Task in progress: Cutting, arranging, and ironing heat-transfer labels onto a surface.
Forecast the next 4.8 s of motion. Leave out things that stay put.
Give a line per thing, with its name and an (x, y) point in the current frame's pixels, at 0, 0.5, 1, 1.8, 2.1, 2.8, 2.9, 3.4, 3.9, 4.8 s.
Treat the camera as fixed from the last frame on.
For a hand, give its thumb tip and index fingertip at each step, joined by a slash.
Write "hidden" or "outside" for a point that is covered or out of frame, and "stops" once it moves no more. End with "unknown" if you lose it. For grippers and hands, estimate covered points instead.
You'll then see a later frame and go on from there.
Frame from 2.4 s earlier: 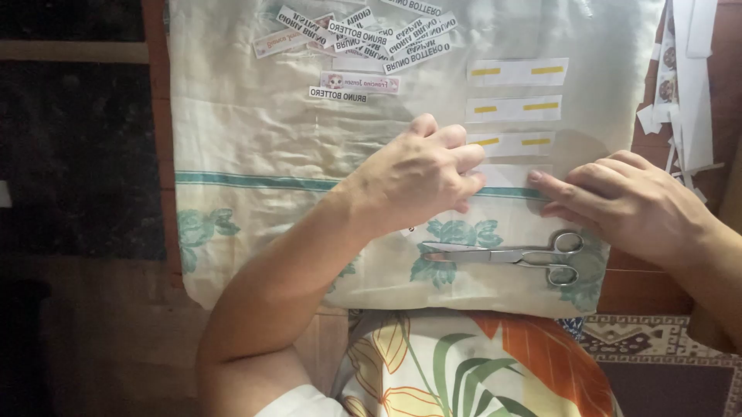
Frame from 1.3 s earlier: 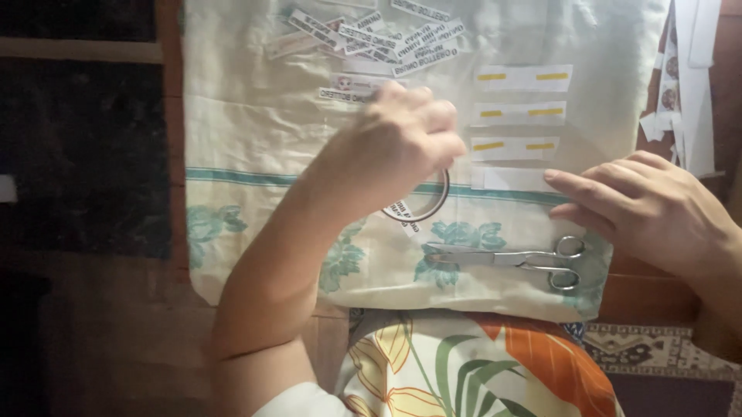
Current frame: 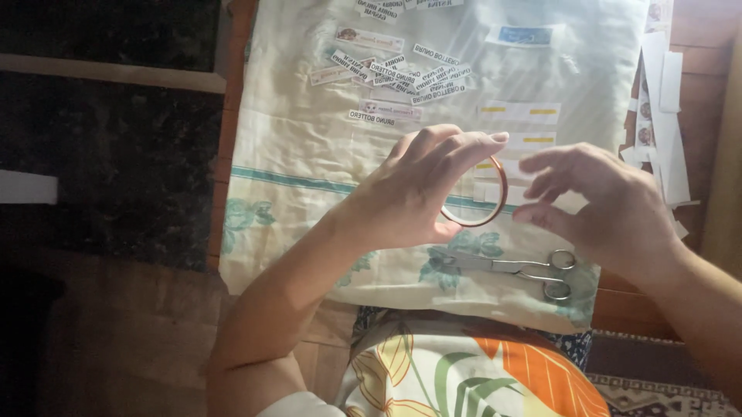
roll of amber tape: (472, 190) (485, 193) (486, 185) (485, 183) (483, 183) (464, 206) (461, 205) (460, 212) (456, 213) (450, 191)
metal scissors: (510, 268) (510, 268) (510, 268) (510, 268) (510, 268) (510, 268) (510, 268) (510, 268) (510, 268) (533, 272)
left hand: (458, 229)/(497, 147) (472, 239)/(511, 147) (478, 234)/(501, 136) (474, 232)/(499, 135) (486, 234)/(507, 136) (483, 226)/(494, 158) (481, 225)/(488, 146) (479, 236)/(476, 145) (479, 229)/(502, 165) (472, 213)/(488, 134)
right hand: (514, 216)/(525, 168) (522, 198)/(528, 189) (563, 170)/(559, 169) (535, 160)/(532, 172) (529, 165)/(528, 168) (510, 150)/(522, 161) (516, 137)/(519, 151) (505, 132)/(506, 147) (491, 137)/(503, 139) (587, 306)/(603, 273)

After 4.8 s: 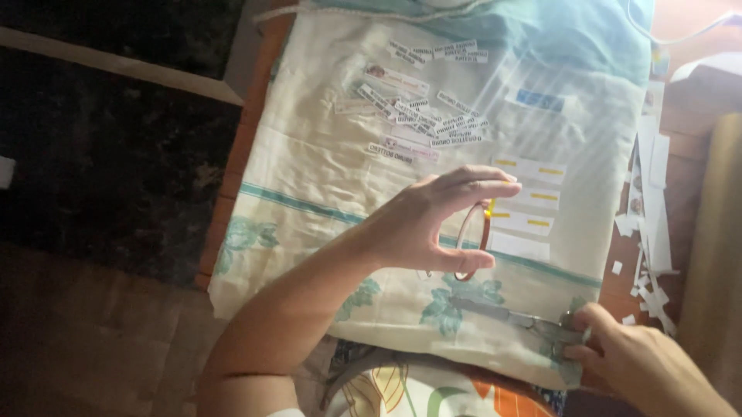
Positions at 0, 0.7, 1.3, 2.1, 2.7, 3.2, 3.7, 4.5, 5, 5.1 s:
roll of amber tape: (472, 240) (472, 238) (460, 250) (457, 259) (453, 264) (456, 266) (458, 264) (432, 237) stops
metal scissors: (522, 321) (531, 324) (577, 264) (551, 259) (554, 278) (517, 289) stops
short piece of yellow tape: hidden hidden hidden hidden (496, 219) (510, 227) (532, 228) (535, 248) stops
left hand: (490, 263)/(514, 191) (488, 257)/(510, 188) (478, 279)/(508, 210) (474, 291)/(507, 226) (471, 297)/(510, 209) (466, 305)/(509, 207) (467, 307)/(510, 212) (502, 306)/(525, 260) (513, 302)/(534, 251) (516, 302)/(535, 249)
right hand: (571, 359)/(587, 328) (571, 359)/(598, 350) (617, 337)/(618, 282) (589, 305)/(627, 271) (589, 325)/(582, 297) (556, 248)/(554, 254) (539, 231)/(528, 239) (542, 245)/(547, 253) (538, 245)/(545, 256) (535, 245)/(544, 256)

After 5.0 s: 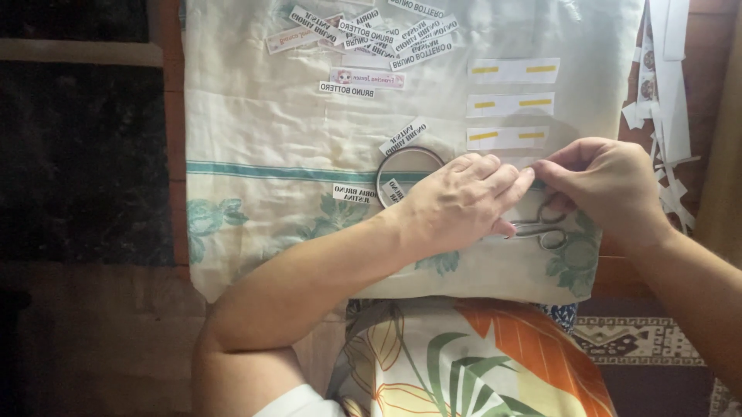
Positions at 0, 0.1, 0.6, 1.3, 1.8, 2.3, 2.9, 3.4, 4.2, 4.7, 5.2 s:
roll of amber tape: (410, 180) (410, 180) (410, 180) (410, 180) (416, 188) (431, 178) (487, 162) (489, 150) (469, 174) (449, 178) (452, 191)
metal scissors: (516, 229) (516, 229) (516, 229) (516, 229) (497, 242) (520, 252) outside outside outside (672, 89) (576, 176)
left hand: (514, 231)/(530, 173) (518, 230)/(532, 170) (524, 235)/(523, 172) (452, 203)/(455, 127) (427, 241)/(447, 151) (428, 225)/(453, 124) (489, 225)/(495, 89) (504, 206)/(509, 86) (495, 218)/(496, 114) (468, 227)/(493, 109) (462, 249)/(496, 120)
right hand: (535, 164)/(545, 174) (532, 164)/(544, 174) (565, 160)/(584, 163) (563, 192)/(532, 174) (558, 252)/(552, 216) (589, 256)/(564, 231) (553, 106)/(555, 113) (536, 105)/(570, 80) (524, 112)/(542, 95) (650, 132)/(610, 137) (606, 253)/(616, 209)

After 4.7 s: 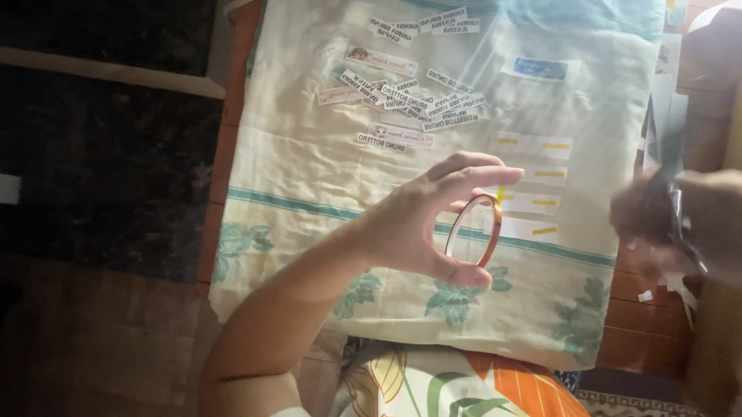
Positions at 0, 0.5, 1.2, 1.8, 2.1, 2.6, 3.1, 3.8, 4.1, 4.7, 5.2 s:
roll of amber tape: (473, 235) (475, 247) (472, 250) (471, 255) (464, 250) (471, 253) (471, 247) (442, 238) hidden hidden hidden
metal scissors: (672, 180) (584, 244) (569, 236) (561, 239) (599, 249) (521, 287) stops
short piece of yellow tape: hidden hidden hidden hidden (508, 187) (523, 214) (525, 216) (528, 220) (501, 221) stops
left hand: (487, 282)/(516, 181) (479, 301)/(519, 190) (478, 303)/(516, 195) (475, 311)/(515, 203) (474, 309)/(515, 206) (479, 312)/(512, 200) (476, 302)/(515, 205) (458, 278)/(478, 202) (463, 267)/(484, 220) (475, 267)/(501, 226) (479, 269)/(485, 230)
right hand: (654, 212)/(617, 211) (612, 322)/(622, 279) (611, 299)/(625, 274) (592, 312)/(630, 260) (634, 320)/(657, 271) (576, 315)/(573, 293) (561, 216)/(561, 195) (546, 221)/(541, 216) (509, 220)/(511, 231) (508, 222)/(505, 230) (519, 217)/(517, 243)

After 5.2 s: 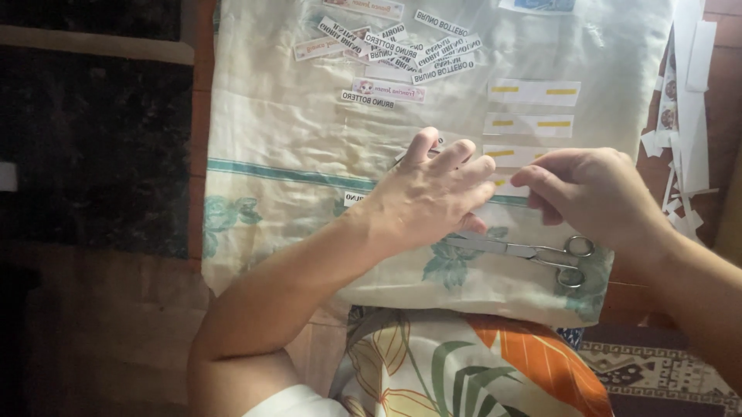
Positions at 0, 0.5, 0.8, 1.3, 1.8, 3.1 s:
roll of amber tape: hidden hidden hidden hidden (430, 184) (419, 161)
blue printed label: (543, 3) (543, 3) (543, 3) (543, 3) (543, 3) outside
left hand: (479, 230)/(485, 189) (484, 231)/(489, 185) (485, 229)/(494, 189) (471, 235)/(491, 191) (446, 233)/(480, 139) (431, 207)/(446, 121)
right hand: (521, 173)/(519, 201) (530, 212)/(498, 184) (528, 214)/(505, 179) (580, 217)/(545, 190) (596, 214)/(559, 185) outside/(628, 6)

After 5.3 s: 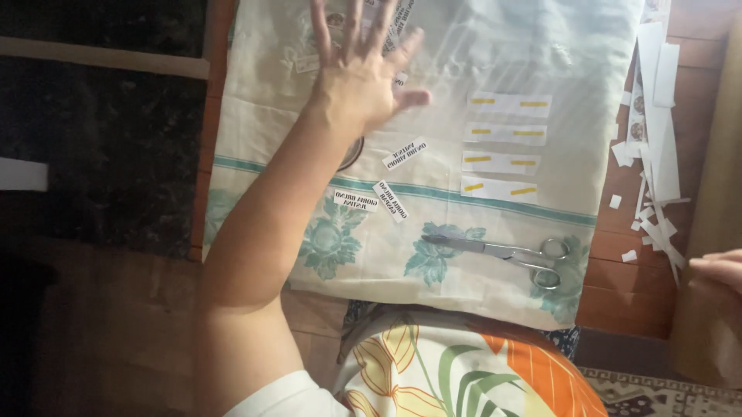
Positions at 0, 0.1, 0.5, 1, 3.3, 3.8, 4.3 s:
metal scissors: (499, 251) (499, 251) (499, 251) (495, 250) (645, 212) (645, 212) hidden
pile of printed name labels: (373, 35) (368, 50) stops
white label with two lines of black text: (405, 154) (405, 154) (388, 138) (367, 117) (364, 108) stops
brown non-stick ironing sheet: (713, 237) (713, 237) (713, 237) (713, 237) (713, 237) (688, 213) (659, 186)
left hand: (437, 92)/(420, 25) (445, 146)/(453, 58) (416, 167)/(437, 134) (403, 136)/(417, 118) (454, 221)/(457, 231) (420, 225)/(424, 220) (389, 221)/(392, 220)

